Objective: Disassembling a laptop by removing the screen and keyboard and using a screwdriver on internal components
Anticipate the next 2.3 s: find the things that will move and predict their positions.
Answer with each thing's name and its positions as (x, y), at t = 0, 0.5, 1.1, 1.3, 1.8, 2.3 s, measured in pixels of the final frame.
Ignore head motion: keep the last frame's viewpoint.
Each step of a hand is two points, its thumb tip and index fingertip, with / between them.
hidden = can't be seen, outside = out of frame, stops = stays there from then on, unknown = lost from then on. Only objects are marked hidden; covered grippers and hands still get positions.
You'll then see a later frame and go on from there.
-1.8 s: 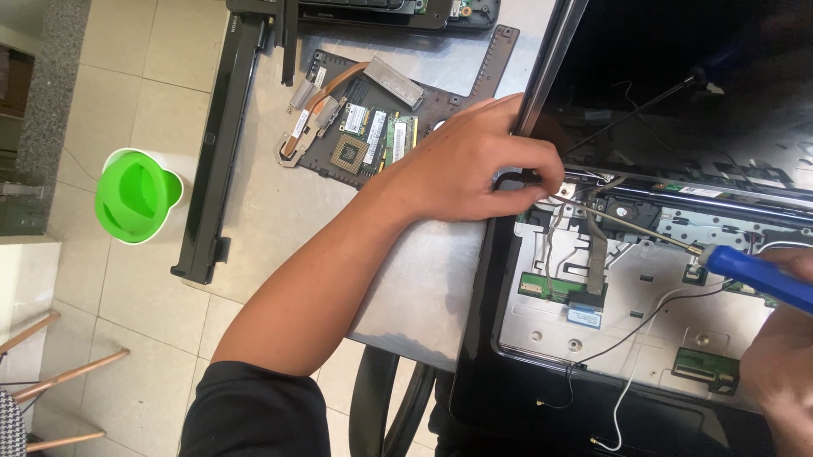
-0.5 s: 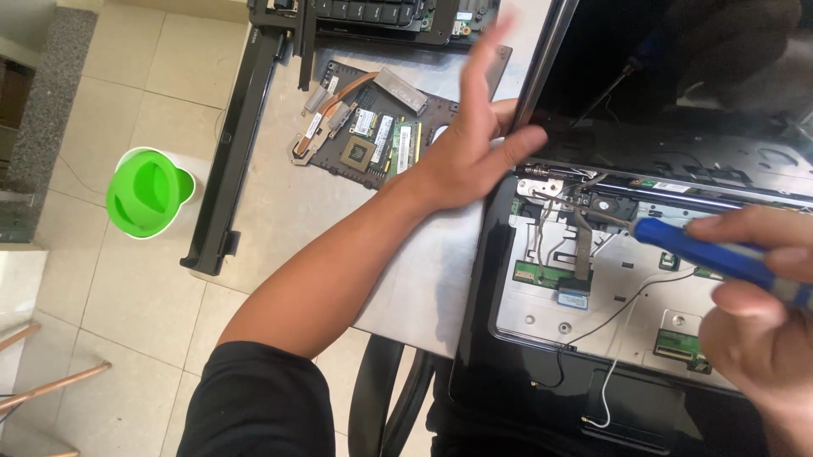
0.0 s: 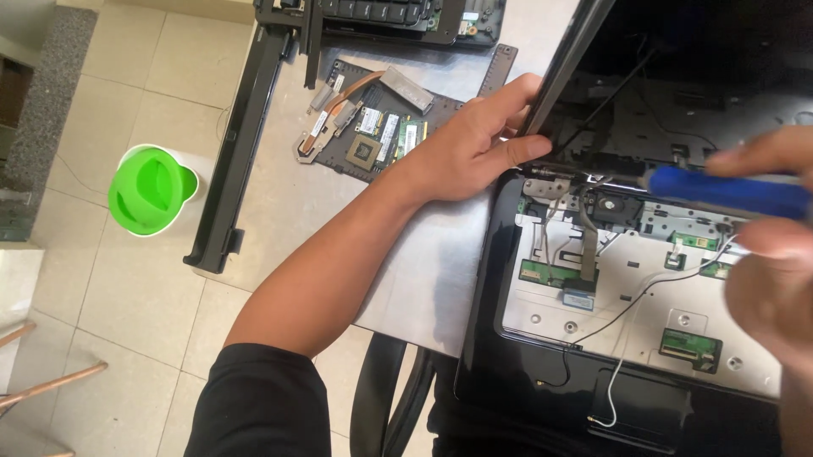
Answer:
blue-handled screwdriver: (686, 185) (660, 194) (606, 170) (610, 167) (624, 164) (605, 154)
black laptop screen: (686, 79) (671, 83) (636, 95) (624, 85) (631, 84) (686, 29)
right hand: (768, 233)/(775, 203) (718, 225)/(750, 167) (667, 170)/(647, 78) (626, 188)/(691, 114) (646, 154)/(725, 111) (646, 159)/(702, 126)

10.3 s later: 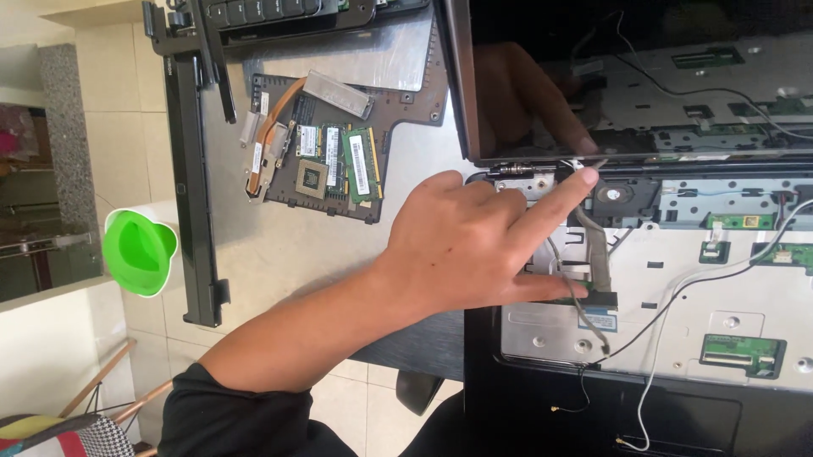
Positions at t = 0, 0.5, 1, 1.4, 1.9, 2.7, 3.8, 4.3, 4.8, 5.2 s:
blue-handled screwdriver: hidden hidden hidden (676, 246) (680, 249) (666, 247) (691, 253) (637, 229) (684, 185) (628, 205)
black laptop screen: (642, 79) (642, 79) (651, 111) (638, 127) (631, 138) (638, 125) (639, 138) (611, 130) (597, 136) (588, 138)
gray display cable with blue connector: (598, 256) (598, 256) (598, 256) (598, 256) (598, 256) (598, 256) (598, 256) (564, 264) (581, 250) (573, 258)
thin gray cable: (565, 279) (554, 311) (554, 311) (554, 311) (529, 278) (523, 258) (523, 258) (520, 253) (527, 243) (524, 252)
left hand: (590, 294)/(586, 171) (566, 391)/(619, 226) (546, 180)/(460, 57) (574, 179)/(477, 80) (569, 176)/(461, 97) (537, 177)/(466, 78) (512, 171)/(470, 110) (538, 178)/(483, 114) (544, 186)/(502, 115) (550, 188)/(507, 139)

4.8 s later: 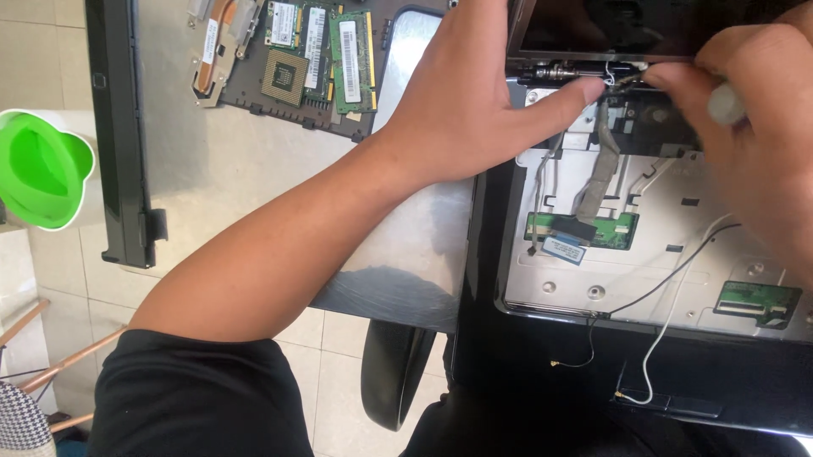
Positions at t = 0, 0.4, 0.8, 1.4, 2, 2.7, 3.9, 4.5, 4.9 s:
blue-handled screwdriver: (725, 105) (674, 117) (689, 146) (694, 115) (668, 106) hidden hidden hidden hidden
black laptop screen: (654, 28) (643, 32) (647, 34) (648, 22) (627, 26) outside outside outside outside
gray display cable with blue connector: (597, 182) (599, 181) (597, 182) (597, 179) (591, 182) (589, 184) (617, 169) (567, 146) (675, 211)
thin gray cable: (539, 171) (546, 170) (503, 184) (503, 190) (579, 175) hidden (532, 167) (486, 184) (498, 186)
left hand: (588, 83)/outside (594, 87)/(557, 11) (572, 78)/(544, 20) (562, 83)/(531, 17) (573, 109)/(540, 12) (593, 91)/outside (577, 66)/outside (576, 53)/outside (578, 69)/outside
right hand: (660, 69)/(703, 45) (660, 45)/(696, 78) (700, 121)/(669, 77) (650, 59)/(689, 47) (641, 50)/(658, 72) (620, 154)/(610, 121) (654, 168)/(635, 147) (612, 93)/(615, 138) (691, 172)/(688, 172)

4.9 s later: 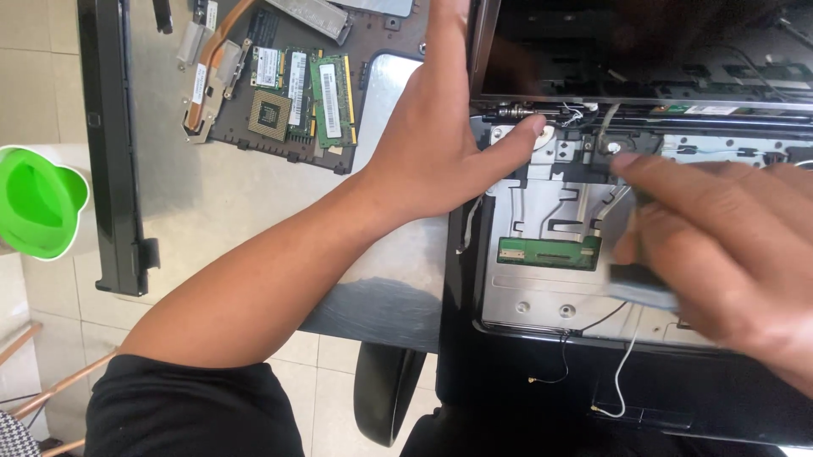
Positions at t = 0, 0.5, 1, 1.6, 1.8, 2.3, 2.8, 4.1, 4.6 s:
black laptop screen: (648, 51) (649, 52) (650, 53) (655, 55) (657, 53) (659, 50) (667, 34) stops
gray display cable with blue connector: (631, 241) (587, 253) (580, 253) (573, 234) (582, 249) (581, 248) (616, 263) (632, 199) (600, 200)
thin gray cable: (470, 222) (476, 228) (480, 236) (544, 252) (565, 258) (616, 271) (587, 230) (588, 236) hidden
left hand: (539, 115)/outside (541, 125)/outside (541, 125)/outside (557, 151)/outside (541, 149)/outside (541, 129)/outside (538, 109)/(447, 10) (583, 174)/(562, 142) (580, 188)/(565, 159)
right hand: (640, 209)/(639, 207) (604, 191)/(613, 213) (624, 214)/(631, 231) (622, 196)/(601, 178) (642, 205)/(561, 149) (635, 196)/(581, 153) (655, 179)/(596, 182) (617, 182)/(628, 171) (638, 180)/(602, 179)

